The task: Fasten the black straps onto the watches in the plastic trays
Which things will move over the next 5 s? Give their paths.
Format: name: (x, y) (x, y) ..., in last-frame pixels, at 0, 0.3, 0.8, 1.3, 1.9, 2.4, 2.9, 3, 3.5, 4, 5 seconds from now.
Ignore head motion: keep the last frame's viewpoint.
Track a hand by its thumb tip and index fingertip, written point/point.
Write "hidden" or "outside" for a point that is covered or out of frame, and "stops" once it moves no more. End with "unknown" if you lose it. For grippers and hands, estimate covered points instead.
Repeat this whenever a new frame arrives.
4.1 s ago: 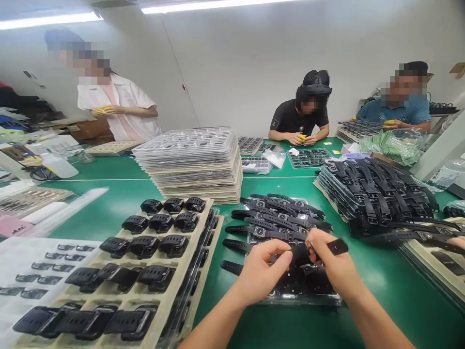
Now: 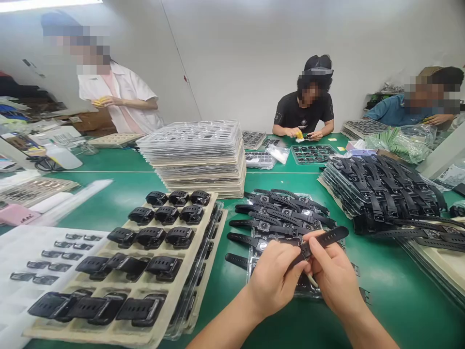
black smartwatch with strap: (305, 252) (307, 252) (303, 249) (293, 257) (305, 251) (305, 256) (303, 256) (300, 251) (303, 254) (298, 252) (296, 249)
left hand: (299, 264)/(308, 255) (299, 265)/(309, 256) (297, 259)/(308, 253) (285, 240)/(281, 233) (313, 262)/(307, 245) (319, 278)/(307, 249) (318, 274)/(308, 253) (314, 269)/(307, 254) (309, 268)/(303, 251) (305, 262)/(301, 245) (297, 254)/(299, 242)
right hand: (310, 238)/(304, 239) (313, 240)/(305, 242) (306, 250)/(292, 236) (291, 263)/(282, 238) (305, 249)/(297, 243) unknown

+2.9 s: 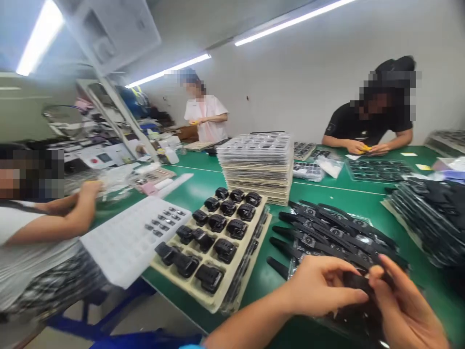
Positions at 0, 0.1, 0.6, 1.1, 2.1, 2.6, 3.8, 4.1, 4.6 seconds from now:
black smartwatch with strap: (360, 285) (357, 277) (361, 282) (354, 277) (352, 273) (352, 269) (356, 283) (340, 248) (322, 249)
left hand: (385, 311)/(367, 284) (378, 303)/(365, 284) (369, 300)/(361, 279) (364, 291)/(357, 271) (352, 279)/(356, 266) (358, 277)/(352, 264) (342, 281)/(353, 286) (319, 248)/(328, 245) (294, 235)/(302, 233)
right hand: (373, 286)/(370, 262) (373, 289)/(361, 271) (384, 283)/(368, 282) (370, 283)/(362, 279) (360, 272)/(351, 259) (359, 272)/(354, 265) (360, 276)/(362, 279) (356, 253)/(354, 244) (321, 264)/(318, 258)

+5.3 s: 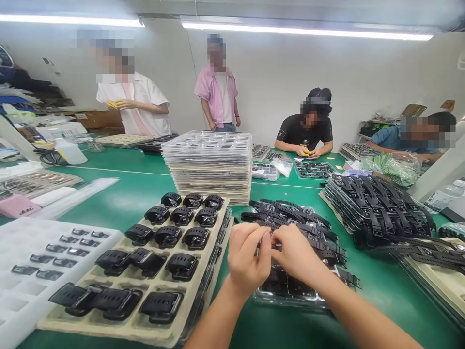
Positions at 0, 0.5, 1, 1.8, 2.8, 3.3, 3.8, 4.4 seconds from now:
black smartwatch with strap: (272, 244) (311, 245) (299, 230) (313, 247) (307, 253) (308, 259) (307, 256) (310, 256)
left hand: (262, 237)/(271, 235) (298, 229)/(304, 242) (299, 219)/(298, 221) (303, 246)/(299, 264) (295, 250)/(304, 244) (312, 264)/(308, 249) (312, 261)/(307, 249) (318, 262)/(313, 248)
right hand: (270, 249)/(275, 251) (326, 252)/(310, 250) (305, 296)/(290, 273) (323, 230)/(323, 254) unknown

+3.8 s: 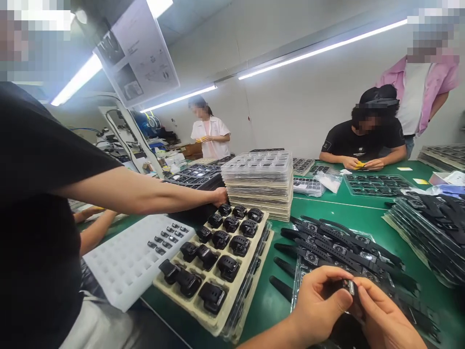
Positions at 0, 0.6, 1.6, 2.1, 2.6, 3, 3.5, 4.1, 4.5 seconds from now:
black smartwatch with strap: (349, 289) (352, 291) (350, 297) (362, 309) (356, 334) (359, 338) (360, 286) (360, 286) (345, 291)
left hand: (354, 297)/(353, 281) (365, 302)/(362, 282) (365, 308)/(350, 279) (374, 306)/(367, 301) (366, 302)/(372, 324) (365, 303)/(372, 326) (354, 300)/(361, 279) (347, 298)/(366, 292) (341, 281)/(345, 280)
right hand: (354, 288)/(345, 288) (358, 282)/(352, 291) (354, 297)/(352, 302) (365, 282)/(365, 290) (377, 254)/(378, 266) (382, 253)/(384, 266) (370, 274)/(351, 283) (369, 277)/(355, 289) (347, 300)/(338, 272)

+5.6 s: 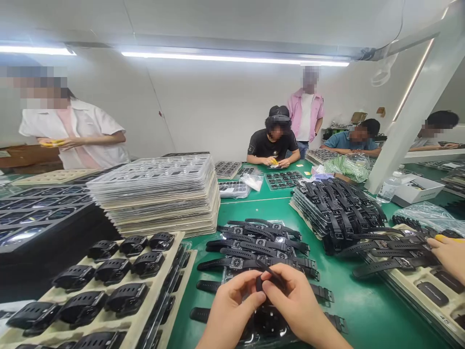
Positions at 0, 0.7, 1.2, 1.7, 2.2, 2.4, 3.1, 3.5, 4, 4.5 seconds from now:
left hand: (266, 292)/(264, 278) (264, 301)/(265, 285) (265, 302)/(267, 284) (259, 293)/(254, 270) (264, 290)/(260, 276) (263, 288)/(259, 278) (265, 297)/(261, 283) (269, 303)/(264, 278) (259, 291)/(268, 272) (267, 297)/(264, 272)
right hand: (263, 285)/(258, 285) (282, 280)/(271, 279) (275, 284)/(270, 284) (273, 283)/(267, 280) (269, 284)/(266, 279) (265, 289)/(261, 284) (268, 288)/(266, 281) (272, 293)/(269, 288) (275, 275)/(267, 269) (272, 283)/(269, 274)

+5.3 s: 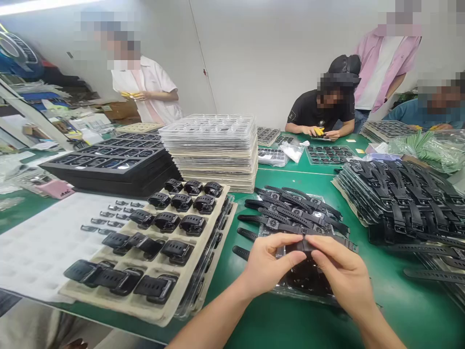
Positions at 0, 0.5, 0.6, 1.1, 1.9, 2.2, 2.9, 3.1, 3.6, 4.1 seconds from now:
black smartwatch with strap: (304, 247) (304, 247) (305, 254) (303, 261) (302, 248) (270, 225) (303, 225) (303, 227) hidden hidden
left hand: (304, 254)/(304, 239) (305, 257)/(305, 243) (306, 260)/(306, 246) (305, 260)/(311, 259) (290, 254)/(299, 247) (243, 225)/(253, 218) (254, 226)/(264, 224) (249, 226)/(260, 224) (253, 224)/(263, 224) (258, 224)/(267, 226)
right hand: (311, 252)/(305, 244) (311, 252)/(304, 248) (310, 254)/(298, 237) (303, 256)/(293, 247) (309, 249)/(305, 243) (282, 233)/(277, 227) (302, 225)/(298, 222) (303, 224)/(300, 224) (266, 227)/(267, 218) (260, 223)/(261, 216)

